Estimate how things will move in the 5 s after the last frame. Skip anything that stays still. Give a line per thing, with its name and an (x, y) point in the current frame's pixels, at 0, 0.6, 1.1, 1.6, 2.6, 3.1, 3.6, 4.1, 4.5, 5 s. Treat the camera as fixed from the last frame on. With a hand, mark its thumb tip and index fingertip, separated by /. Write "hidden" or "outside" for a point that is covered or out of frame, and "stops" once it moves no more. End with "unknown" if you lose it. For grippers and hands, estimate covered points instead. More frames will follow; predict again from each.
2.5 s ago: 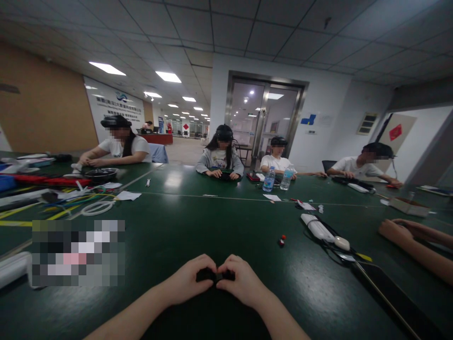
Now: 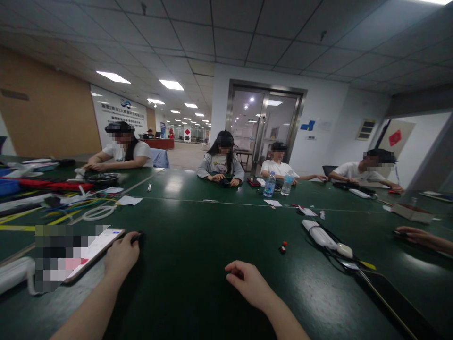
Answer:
small black plastic device: (136, 238) (136, 236) (136, 236) (152, 238) (216, 279) stops
left hand: (136, 240)/(134, 233) (136, 240)/(136, 233) (136, 240)/(136, 232) (154, 241)/(152, 231) (211, 291)/(220, 268) (212, 291)/(221, 275) (212, 290)/(222, 278) (212, 290)/(222, 279) (213, 290)/(222, 277) (212, 291)/(222, 275)
right hand: (228, 277)/(224, 271) (228, 277)/(224, 271) (228, 277)/(225, 271) (228, 277)/(224, 266) (233, 267)/(233, 260) (234, 264)/(233, 257) (234, 265)/(232, 259) (234, 263)/(233, 257) (236, 262)/(235, 257) (231, 271)/(229, 263)

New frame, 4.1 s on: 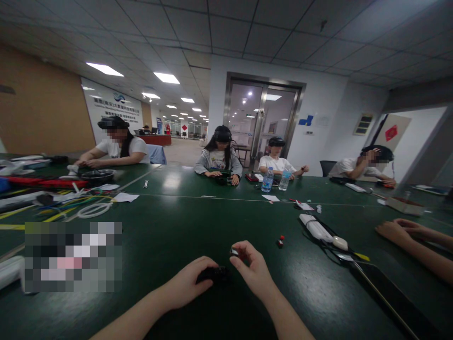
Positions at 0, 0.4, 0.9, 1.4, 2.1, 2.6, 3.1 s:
small black plastic device: (214, 274) (214, 274) (214, 274) (213, 274) (213, 276) (210, 276) (147, 237)
small gray battery-like insert: (234, 251) (236, 251) (231, 257) (220, 274) hidden hidden hidden
left hand: (210, 284)/(220, 273) (211, 284)/(220, 272) (210, 285)/(220, 269) (211, 284)/(219, 272) (210, 283)/(217, 277) (211, 285)/(219, 280) (148, 238)/(151, 231)
right hand: (232, 257)/(231, 252) (234, 257)/(233, 251) (229, 265)/(227, 257) (222, 283)/(217, 275) (219, 286)/(216, 278) (221, 279)/(215, 277) (229, 272)/(226, 263)

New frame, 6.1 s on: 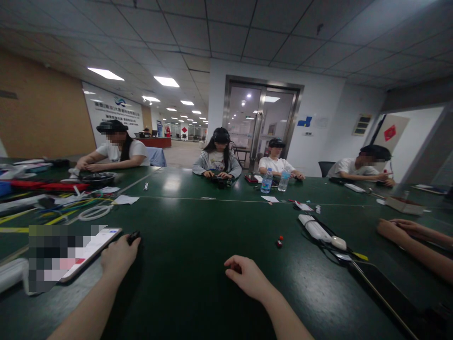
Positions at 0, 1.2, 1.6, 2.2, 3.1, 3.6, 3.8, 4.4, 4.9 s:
small black plastic device: (133, 238) (210, 276) (212, 277) (211, 275) (211, 273) (209, 273) (209, 275) (209, 277) (218, 268)
small gray battery-like insert: hidden (217, 276) (228, 254) (234, 250) (236, 249) (218, 271) hidden hidden hidden
left hand: (138, 236)/(129, 237) (212, 288)/(221, 276) (210, 289)/(220, 273) (209, 286)/(219, 268) (209, 286)/(219, 271) (209, 285)/(218, 267) (209, 285)/(217, 269) (209, 284)/(219, 278) (204, 273)/(215, 269)
right hand: (228, 272)/(224, 267) (220, 283)/(219, 277) (226, 263)/(226, 258) (232, 256)/(231, 248) (233, 252)/(233, 248) (218, 279)/(217, 271) (218, 283)/(215, 275) (217, 284)/(214, 275) (221, 280)/(219, 262)

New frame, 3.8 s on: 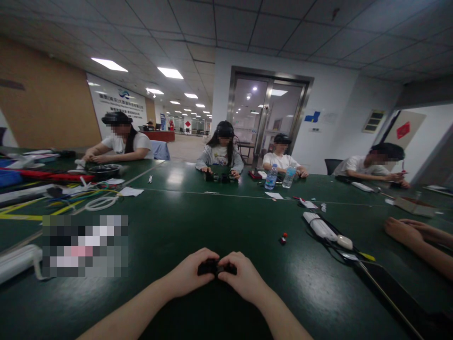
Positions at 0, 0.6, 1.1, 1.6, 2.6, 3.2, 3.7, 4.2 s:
small black plastic device: (212, 268) (212, 270) (221, 262) (139, 231) (139, 229) stops
left hand: (212, 278)/(221, 263) (213, 277)/(222, 272) (207, 266)/(218, 263) (139, 230)/(139, 224) (138, 231)/(138, 226) (138, 230)/(138, 226) (138, 231)/(133, 226) (138, 232)/(132, 228)
right hand: (221, 276)/(218, 269) (220, 278)/(217, 268) (224, 274)/(223, 256) (232, 266)/(229, 257) stops

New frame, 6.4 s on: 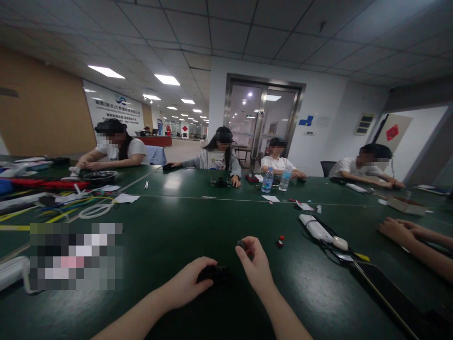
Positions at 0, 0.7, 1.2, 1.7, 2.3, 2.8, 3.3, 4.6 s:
small black plastic device: (214, 274) (213, 275) (213, 275) (213, 276) (211, 276) (211, 276) (209, 275) (138, 237)
small gray battery-like insert: (241, 244) (241, 241) (241, 241) hidden hidden (231, 251) hidden hidden
left hand: (211, 284)/(218, 266) (210, 286)/(221, 269) (208, 286)/(222, 271) (208, 286)/(221, 271) (207, 286)/(222, 273) (206, 286)/(220, 273) (207, 286)/(220, 272) (137, 239)/(140, 231)
right hand: (237, 247)/(238, 244) (239, 246)/(238, 239) (239, 247)/(239, 235) (238, 244)/(237, 238) (236, 246)/(236, 240) (229, 256)/(228, 248) (219, 281)/(213, 274) (228, 268)/(225, 263)

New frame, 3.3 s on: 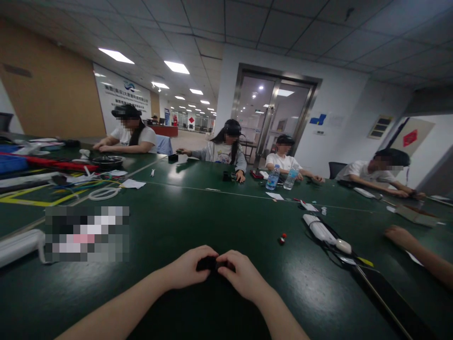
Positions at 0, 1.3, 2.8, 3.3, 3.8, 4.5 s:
small black plastic device: (211, 264) (144, 222) (140, 221) stops
left hand: (209, 274)/(221, 263) (143, 223)/(146, 216) (138, 223)/(139, 217) (139, 222)/(139, 218) (140, 222)/(140, 217) (139, 221)/(133, 219)
right hand: (220, 271)/(214, 264) (229, 259)/(226, 254) (229, 262)/(225, 256) stops

